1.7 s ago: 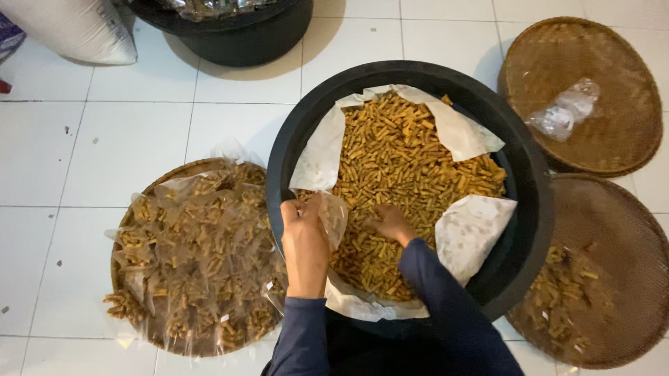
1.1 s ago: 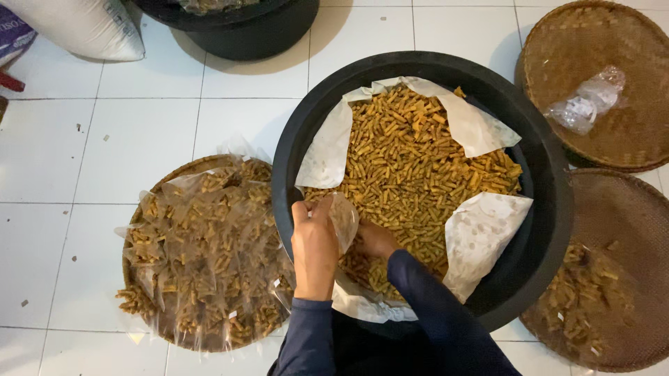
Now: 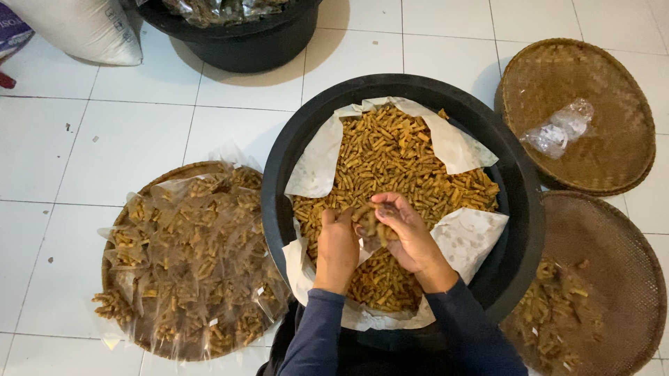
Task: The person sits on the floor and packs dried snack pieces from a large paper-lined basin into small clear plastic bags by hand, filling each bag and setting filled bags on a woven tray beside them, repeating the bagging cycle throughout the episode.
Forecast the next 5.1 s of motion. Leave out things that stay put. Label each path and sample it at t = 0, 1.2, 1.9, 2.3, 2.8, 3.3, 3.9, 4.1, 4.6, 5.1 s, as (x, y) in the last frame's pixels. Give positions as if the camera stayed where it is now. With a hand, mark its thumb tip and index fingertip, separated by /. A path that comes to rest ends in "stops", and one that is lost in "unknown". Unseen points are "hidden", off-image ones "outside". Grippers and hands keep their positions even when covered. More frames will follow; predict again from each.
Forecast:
small clear plastic bag: (363, 232) (356, 234) (352, 231) (357, 227) (368, 227) (364, 226) (342, 215) (336, 217) (359, 222) (367, 231)
handful of yellow snack sticks: hidden hidden hidden (407, 229) (380, 225) hidden hidden hidden hidden hidden
left hand: (350, 227)/(350, 205) (337, 227)/(344, 210) (336, 231)/(341, 208) (348, 235)/(348, 205) (355, 235)/(356, 207) (350, 228)/(354, 205) (323, 220)/(315, 196) (317, 220)/(309, 198) (347, 223)/(345, 198) (357, 227)/(354, 201)
right hand: (379, 211)/(376, 201) (366, 244)/(381, 225) (366, 256)/(365, 252) (411, 224)/(408, 217) (379, 231)/(372, 208) (416, 194)/(404, 184) (350, 256)/(357, 244) (359, 250)/(363, 242) (377, 212)/(371, 206) (375, 218)/(359, 205)

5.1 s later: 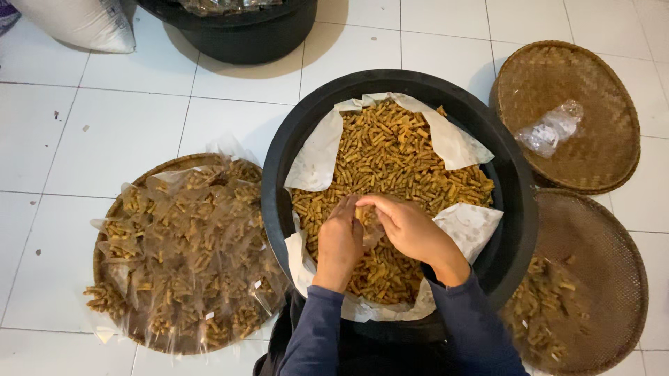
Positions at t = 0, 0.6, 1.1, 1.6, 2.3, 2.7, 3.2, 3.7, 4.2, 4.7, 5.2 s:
small clear plastic bag: (367, 225) (439, 233) (624, 241) (523, 265) hidden hidden hidden hidden hidden hidden hidden
small clear plastic bag: hidden hidden hidden hidden hidden hidden (484, 325) (435, 223) (404, 236) (398, 245) (393, 233)
left hand: (356, 221)/(354, 195) (340, 195)/(342, 179) (330, 202)/(331, 190) (333, 208)/(334, 195) (321, 205)/(322, 193) (334, 204)/(335, 191) (368, 216)/(367, 204) (422, 261)/(421, 236) (383, 244)/(383, 238) (392, 244)/(377, 245) (382, 234)/(376, 229)
right hand: (375, 212)/(360, 199) (478, 230)/(474, 224) outside (524, 259)/(519, 259) (430, 332)/(456, 340) (445, 326)/(453, 328) (507, 339)/(500, 343) (478, 230)/(481, 231) (419, 223)/(414, 225) (407, 233)/(405, 232) (411, 224)/(407, 225)

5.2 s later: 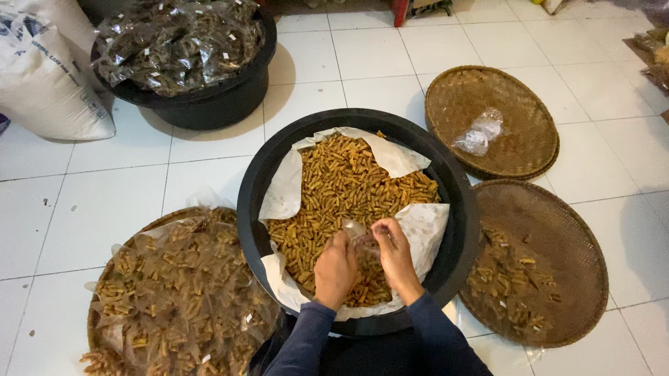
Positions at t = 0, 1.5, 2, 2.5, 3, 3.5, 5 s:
small clear plastic bag: (362, 242) (363, 261) (315, 239) (309, 238) (302, 240) (302, 238) (315, 240)
left hand: (352, 245)/(346, 242) (349, 264)/(348, 259) (300, 239)/(296, 227) (291, 238)/(288, 228) (284, 239)/(281, 229) (283, 236)/(280, 228) (301, 240)/(305, 222)
right hand: (375, 231)/(373, 233) (379, 277)/(362, 267) (379, 192)/(390, 182) (351, 219)/(347, 207) (330, 223)/(335, 207) (308, 236)/(310, 214) (337, 226)/(337, 223)

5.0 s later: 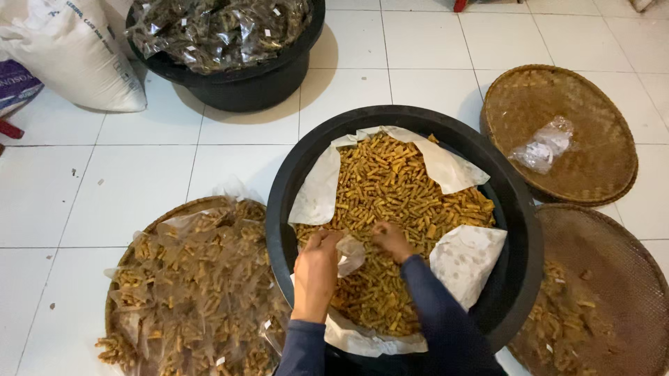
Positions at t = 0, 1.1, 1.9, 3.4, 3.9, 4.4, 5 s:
small clear plastic bag: (348, 254) (360, 247) (334, 244) (384, 251) (378, 250) (339, 239) (342, 244)
left hand: (333, 252)/(339, 233) (346, 246)/(347, 227) (320, 244)/(317, 225) (374, 251)/(377, 235) (366, 253)/(366, 233) (322, 241)/(319, 218) (324, 244)/(324, 223)
right hand: (367, 231)/(367, 228) (394, 225)/(382, 214) (359, 277)/(360, 244) (437, 243)/(406, 233) (430, 247)/(401, 233) (353, 246)/(370, 224) (357, 262)/(355, 245)

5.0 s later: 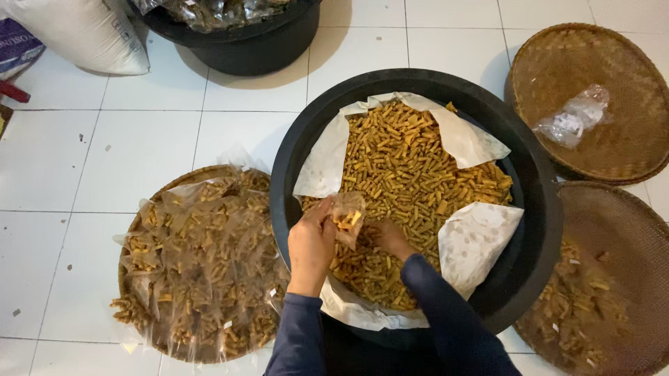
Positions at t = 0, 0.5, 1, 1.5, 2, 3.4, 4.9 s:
small clear plastic bag: (348, 218) (369, 223) (379, 228) (519, 239) (598, 238) hidden hidden
left hand: (329, 218)/(330, 196) (361, 223)/(360, 198) (365, 223)/(371, 204) (377, 217)/(376, 192) (365, 222)/(366, 199) (354, 227)/(358, 204) (367, 207)/(375, 208)
right hand: (364, 235)/(363, 218) (388, 218)/(381, 206) (388, 211)/(389, 189) (586, 248)/(579, 241) (635, 235)/(636, 241) (455, 330)/(489, 347) (434, 215)/(437, 205)

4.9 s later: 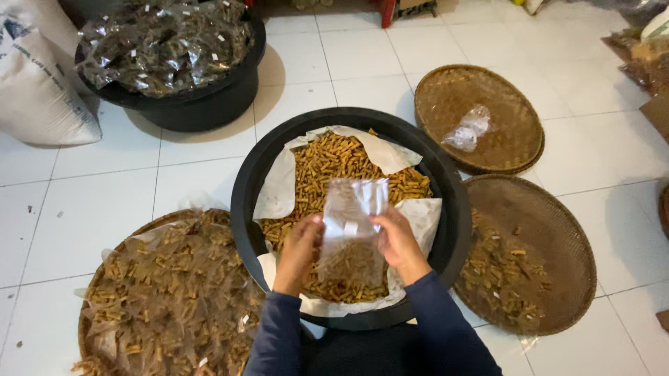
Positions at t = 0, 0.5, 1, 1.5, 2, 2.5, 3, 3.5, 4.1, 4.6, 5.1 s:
small clear plastic bag: (352, 228) (361, 210) (330, 238) (326, 248) (327, 224) (333, 236) (322, 233) (300, 232) stops
left hand: (318, 219)/(326, 220) (335, 233)/(343, 233) (342, 240)/(326, 246) (337, 234)/(329, 241) (330, 229)/(329, 223) (335, 247)/(342, 239) (313, 234)/(314, 228) (290, 229)/(288, 219) (292, 228)/(289, 218) (287, 232)/(285, 223) (290, 233)/(288, 222)
right hand: (376, 218)/(377, 210) (387, 209)/(391, 212) (358, 217)/(357, 213) (348, 226)/(351, 223) (340, 232)/(329, 222) (340, 271)/(342, 268) (363, 219)/(355, 216) (309, 266)/(318, 234) (305, 242)/(304, 235) (316, 240)/(322, 218) (310, 287)/(313, 251)

